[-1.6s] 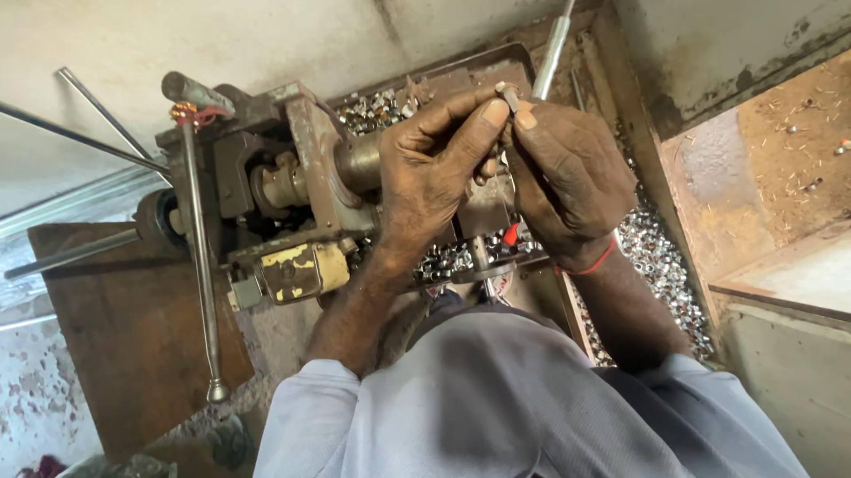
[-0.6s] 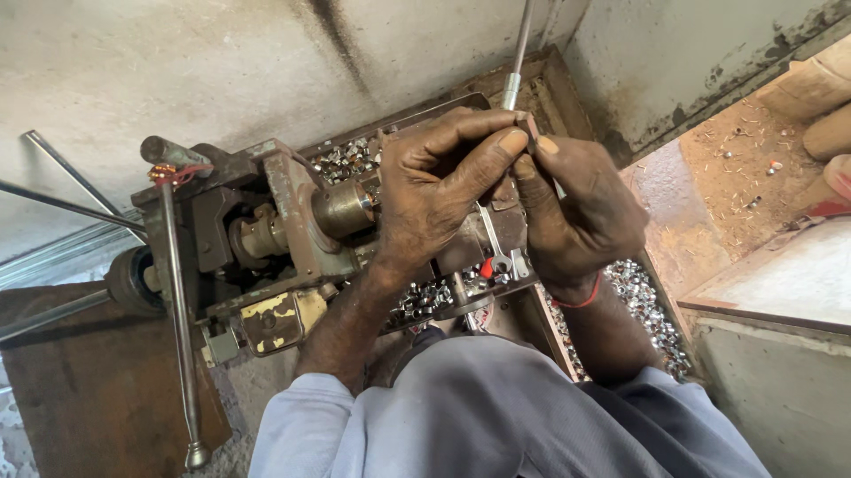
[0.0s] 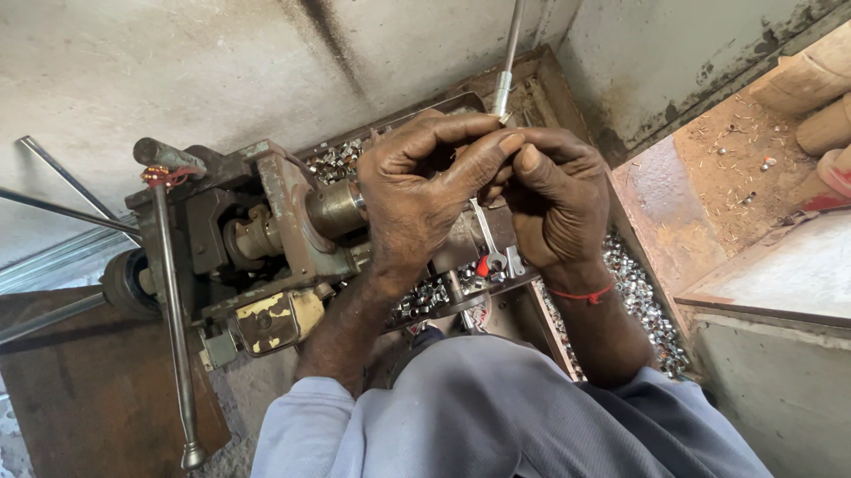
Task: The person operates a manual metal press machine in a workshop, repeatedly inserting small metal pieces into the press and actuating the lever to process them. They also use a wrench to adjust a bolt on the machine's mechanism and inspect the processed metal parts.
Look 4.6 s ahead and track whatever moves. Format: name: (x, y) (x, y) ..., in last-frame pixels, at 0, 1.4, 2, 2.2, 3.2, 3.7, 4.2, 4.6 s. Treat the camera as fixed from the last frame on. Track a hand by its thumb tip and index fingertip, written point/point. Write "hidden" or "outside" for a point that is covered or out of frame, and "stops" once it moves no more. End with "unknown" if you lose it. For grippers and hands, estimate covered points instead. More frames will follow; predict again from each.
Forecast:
small steel cutting bit: (507, 123) hidden (436, 183) (411, 186) (398, 206) (396, 208) stops
left hand: (499, 143)/(492, 117) (436, 292)/(434, 278) (395, 263)/(397, 257) (401, 244)/(402, 236) (403, 228)/(399, 220) (398, 226)/(397, 218) stops
right hand: (532, 154)/(516, 138) (490, 256)/(485, 237) (447, 176)/(447, 170) (419, 176)/(422, 171) (402, 196)/(400, 194) (392, 201)/(386, 194) stops

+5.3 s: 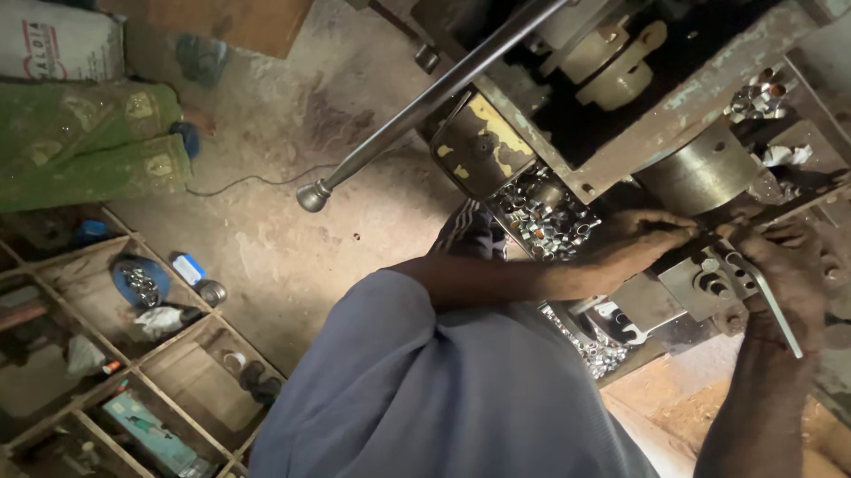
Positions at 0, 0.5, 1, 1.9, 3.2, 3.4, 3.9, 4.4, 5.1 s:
L-shaped steel hex key: (773, 303) (773, 303) (773, 303) (773, 303) (773, 303) (773, 303) (773, 303) (773, 303) (698, 311)
left hand: (687, 237)/(691, 233) (691, 243)/(690, 241) (649, 238)/(659, 232) (636, 241)/(641, 234) (639, 268)/(672, 241) (639, 271)/(675, 246) (619, 266)/(658, 247) (623, 265)/(676, 248) (622, 267)/(673, 252)
right hand: (729, 238)/(734, 225) (731, 245)/(737, 229) (697, 238)/(695, 222) (677, 245)/(688, 234) (679, 257)/(688, 243) (677, 259)/(688, 241) (678, 259)/(690, 246) (772, 356)/(784, 372) (657, 351)/(676, 352)

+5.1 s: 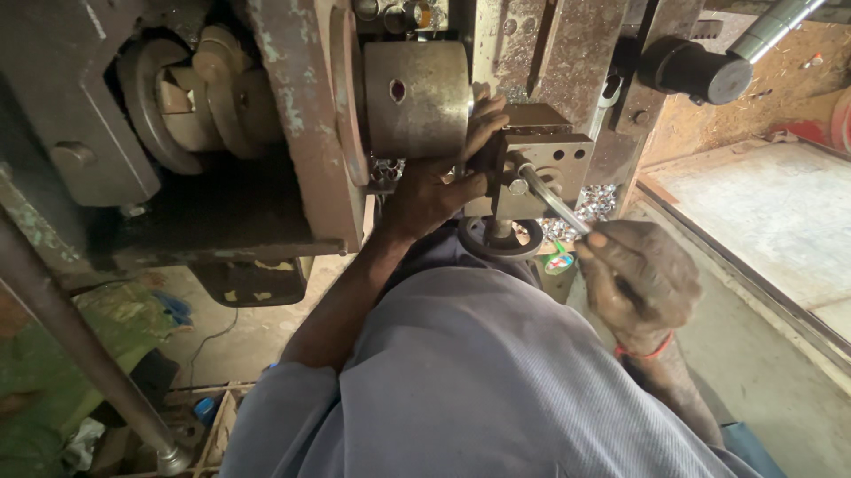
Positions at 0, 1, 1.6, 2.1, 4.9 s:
L-shaped steel hex key: (558, 207) hidden (578, 200) (561, 200) hidden
left hand: (481, 186)/(505, 121) (479, 175)/(485, 121) (490, 186)/(510, 124) (496, 181)/(504, 117) (384, 298)/(384, 278)
right hand: (584, 238)/(596, 234) (495, 83)/(512, 88) (568, 214)/(616, 215) (547, 211)/(590, 229) unknown

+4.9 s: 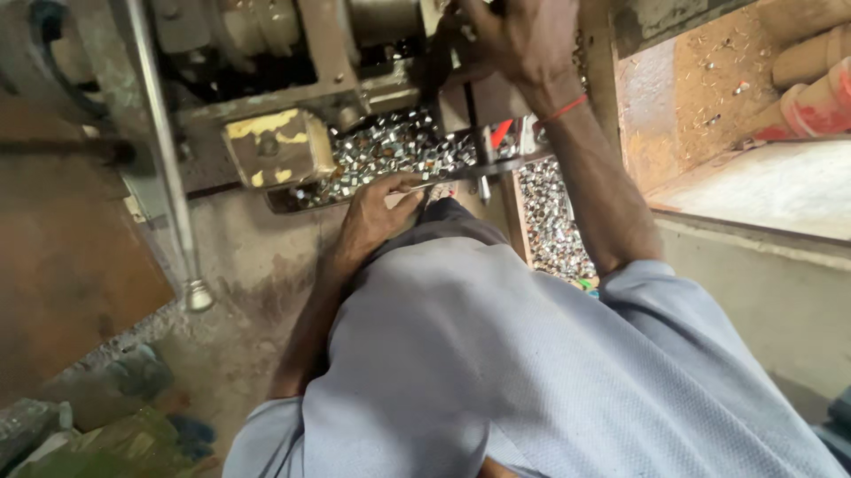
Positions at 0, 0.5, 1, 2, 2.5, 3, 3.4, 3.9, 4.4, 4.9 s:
L-shaped steel hex key: hidden outside (502, 74) (493, 92) stops
silver open-ended wrench: (527, 133) (527, 133) (527, 133) (534, 90) (556, 99) (490, 94) (480, 92) (480, 92) (453, 92) (432, 84)
left hand: (419, 194)/(416, 180) (474, 64)/(455, 37) (481, 33)/(473, 19) (459, 31)/(469, 22) (442, 46)/(451, 46) (450, 25)/(455, 43) (435, 45)/(440, 47) (465, 104)/(458, 88) (468, 125)/(452, 100) (446, 155)/(462, 121)

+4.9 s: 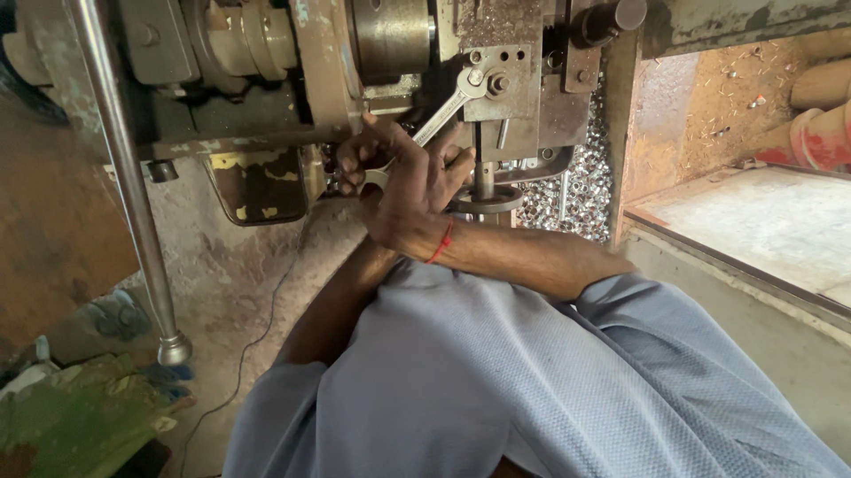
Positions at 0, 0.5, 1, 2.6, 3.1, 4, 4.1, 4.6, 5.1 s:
L-shaped steel hex key: (503, 133) (503, 133) (503, 133) (503, 133) (503, 133) (503, 133) (503, 133) (503, 133) (495, 89)
silver open-ended wrench: (428, 129) (426, 130) (667, 163) hidden (532, 148) (532, 148) (532, 148) (532, 148) hidden
long steel lever with knob end: (124, 166) (124, 166) (124, 166) (158, 141) (154, 130) (130, 162) (130, 156) (111, 120) (93, 100)
steel feed lever with thick sleeve: hidden hidden hidden hidden (727, 14) (618, 120) (620, 123) (629, 119) (629, 103)
left hand: (441, 176)/(463, 145) (403, 146)/(451, 135) (416, 192)/(401, 159) (190, 226)/(199, 240) (188, 215)/(198, 234) (180, 242)/(140, 204) (182, 240)/(145, 205) (100, 279)/(75, 269) (97, 289)/(90, 278)
right hand: (377, 120)/(373, 151) (366, 141)/(366, 152) (636, 157)/(615, 165) unknown

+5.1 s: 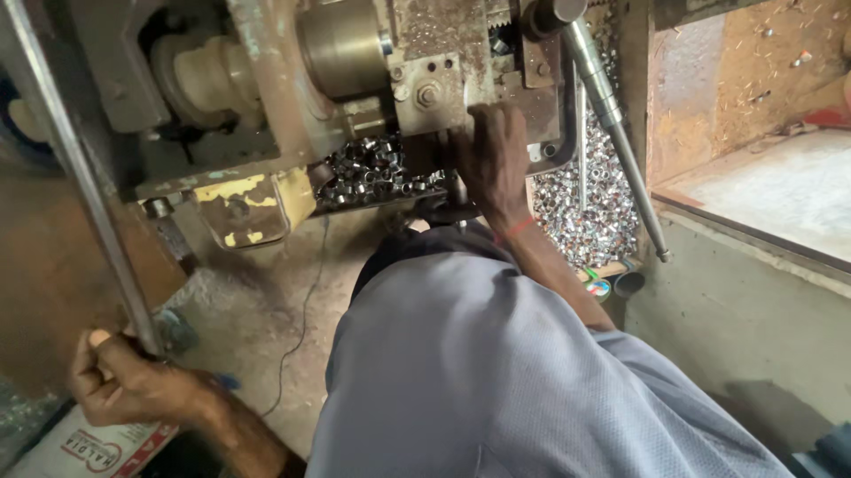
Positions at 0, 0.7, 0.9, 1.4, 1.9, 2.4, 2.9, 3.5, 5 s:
L-shaped steel hex key: (467, 106) (469, 101) (473, 102) (464, 124) stops
long steel lever with knob end: (77, 173) (82, 186) (101, 178) (108, 205) (163, 200) (163, 212) (154, 221) (133, 174) (49, 174)
round metal handwheel: (452, 208) (452, 208) (452, 208) (452, 208) (467, 178) (459, 189) (454, 190) (468, 201) (468, 201)
left hand: (100, 344)/(94, 334) (118, 336)/(118, 326) (114, 322)/(129, 319) (130, 341)/(135, 333) (224, 299)/(212, 291) (224, 302)/(212, 291) (223, 302)/(207, 290) (241, 293)/(232, 286) outside
right hand: (462, 132)/(475, 115) (479, 133)/(485, 129) (486, 136)/(489, 131) (508, 222)/(519, 225) (496, 220)/(499, 215) (454, 205)/(454, 193) (460, 202)/(461, 194) (465, 221)/(468, 216) (431, 216)/(433, 212)

